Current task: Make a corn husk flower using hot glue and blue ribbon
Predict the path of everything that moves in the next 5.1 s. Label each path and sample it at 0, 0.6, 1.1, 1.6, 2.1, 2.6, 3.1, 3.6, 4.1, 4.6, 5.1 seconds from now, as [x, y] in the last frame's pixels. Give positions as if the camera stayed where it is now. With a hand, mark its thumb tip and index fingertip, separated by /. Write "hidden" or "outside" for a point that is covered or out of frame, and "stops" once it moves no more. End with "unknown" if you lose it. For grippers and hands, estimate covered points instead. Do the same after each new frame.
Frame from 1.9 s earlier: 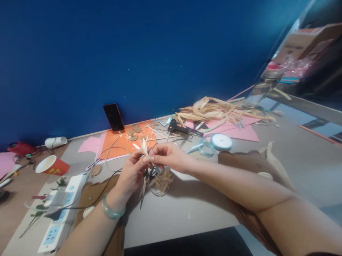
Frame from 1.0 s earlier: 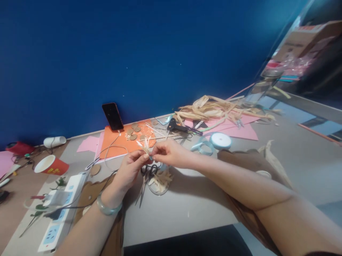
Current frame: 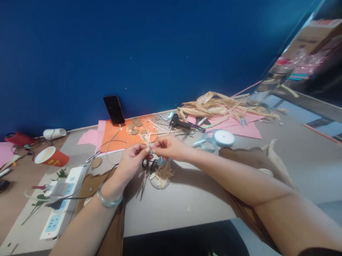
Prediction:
light blue ribbon: [154, 154] [154, 154] [153, 153] [154, 153] [153, 150] [157, 154] [158, 155] [152, 151] [152, 152] [151, 148] [160, 145]
left hand: [153, 148]/[150, 151] [154, 150]/[150, 151] [153, 149]/[149, 151] [153, 149]/[148, 150] [153, 150]/[141, 142] [156, 152]/[144, 146] [156, 153]/[151, 152] [152, 150]/[147, 150] [153, 151]/[147, 151] [153, 151]/[149, 151] [150, 149]/[144, 148]
right hand: [152, 151]/[154, 152] [151, 149]/[155, 151] [151, 151]/[154, 152] [152, 149]/[155, 150] [153, 149]/[156, 149] [150, 148]/[155, 149] [151, 148]/[155, 149] [151, 151]/[154, 151] [151, 151]/[154, 151] [151, 151]/[154, 153] [162, 135]/[165, 136]

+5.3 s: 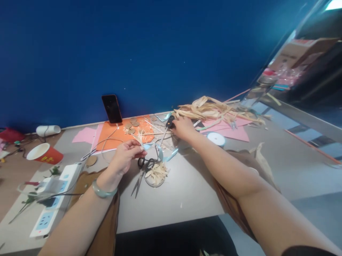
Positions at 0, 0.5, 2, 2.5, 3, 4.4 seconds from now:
corn husk flower: [139, 139] [137, 140] [134, 136] stops
light blue ribbon: [158, 149] [154, 150] [150, 151] stops
black hot glue gun: [171, 123] [172, 124] [153, 135] [150, 138] stops
right hand: [173, 127]/[173, 124] [178, 126]/[175, 119] [162, 141]/[159, 138] [161, 143]/[159, 140] [162, 144]/[161, 142] [162, 146]/[160, 143]

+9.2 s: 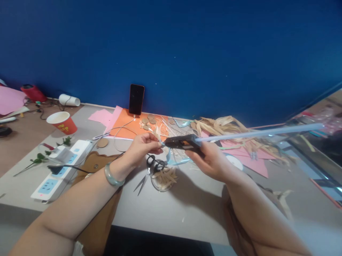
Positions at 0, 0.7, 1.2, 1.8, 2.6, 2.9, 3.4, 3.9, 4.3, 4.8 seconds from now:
corn husk flower: [157, 135] [157, 135] [157, 134] [157, 134] [156, 133] [157, 132] [160, 136] [163, 140] stops
black hot glue gun: [183, 142] [182, 143] [182, 143] [182, 144] [188, 140] [204, 125] [194, 134] [203, 136] stops
left hand: [163, 144]/[159, 142] [163, 143]/[159, 141] [163, 143]/[159, 142] [163, 143]/[158, 142] [163, 143]/[158, 142] [164, 144]/[157, 142] [166, 147]/[159, 144] [168, 151]/[161, 148] [169, 152]/[162, 150] [166, 151]/[163, 150]
right hand: [188, 150]/[189, 151] [187, 151]/[187, 151] [187, 151]/[188, 151] [187, 152]/[188, 153] [193, 149]/[190, 145] [203, 133]/[203, 124] [196, 138]/[197, 127] [169, 153]/[165, 150] [169, 151]/[168, 151] [167, 151]/[165, 151]

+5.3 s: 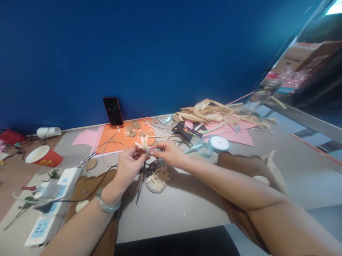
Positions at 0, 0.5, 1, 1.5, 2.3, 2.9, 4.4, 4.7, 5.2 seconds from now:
corn husk flower: [144, 144] [144, 144] [144, 144] [145, 144] [147, 144] [150, 147] [152, 146] [151, 147] [149, 146]
light blue ribbon: [152, 151] [153, 150] [154, 150] [155, 150] [155, 150] [155, 156] [156, 160] [157, 161] [156, 157]
left hand: [150, 154]/[147, 153] [151, 151]/[149, 151] [151, 151]/[146, 152] [151, 151]/[146, 152] [151, 152]/[143, 151] [153, 157]/[141, 150] [156, 160]/[155, 158] [157, 162]/[156, 160] [154, 156]/[153, 158]
right hand: [149, 153]/[148, 153] [150, 152]/[148, 153] [150, 154]/[148, 153] [150, 154]/[150, 154] [150, 154]/[151, 155] [151, 155]/[152, 155] [151, 152]/[156, 153] [151, 154]/[156, 154] [150, 150]/[153, 155]

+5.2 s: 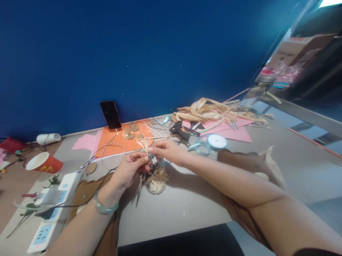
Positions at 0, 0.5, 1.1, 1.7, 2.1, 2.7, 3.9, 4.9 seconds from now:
corn husk flower: [146, 148] [142, 145] [127, 138] [131, 139] [134, 140] [132, 142] [143, 143] [129, 141]
light blue ribbon: [153, 159] [148, 153] [145, 148] [150, 151] [151, 151] [151, 150] [149, 155] [142, 146]
small black snips: [193, 132] [193, 132] [193, 132] [193, 132] [188, 124] [179, 111] [155, 144] [148, 150]
left hand: [151, 157]/[151, 160] [148, 153]/[145, 154] [136, 145]/[132, 147] [139, 146]/[137, 148] [142, 149]/[138, 149] [141, 148]/[138, 149] [144, 150]/[146, 153] [137, 146]/[136, 149]
right hand: [147, 151]/[150, 157] [147, 153]/[151, 156] [152, 145]/[151, 136] [189, 110]/[188, 107] [183, 130]/[188, 130] [180, 117]/[180, 115] [150, 153]/[152, 153] [150, 152]/[157, 158]

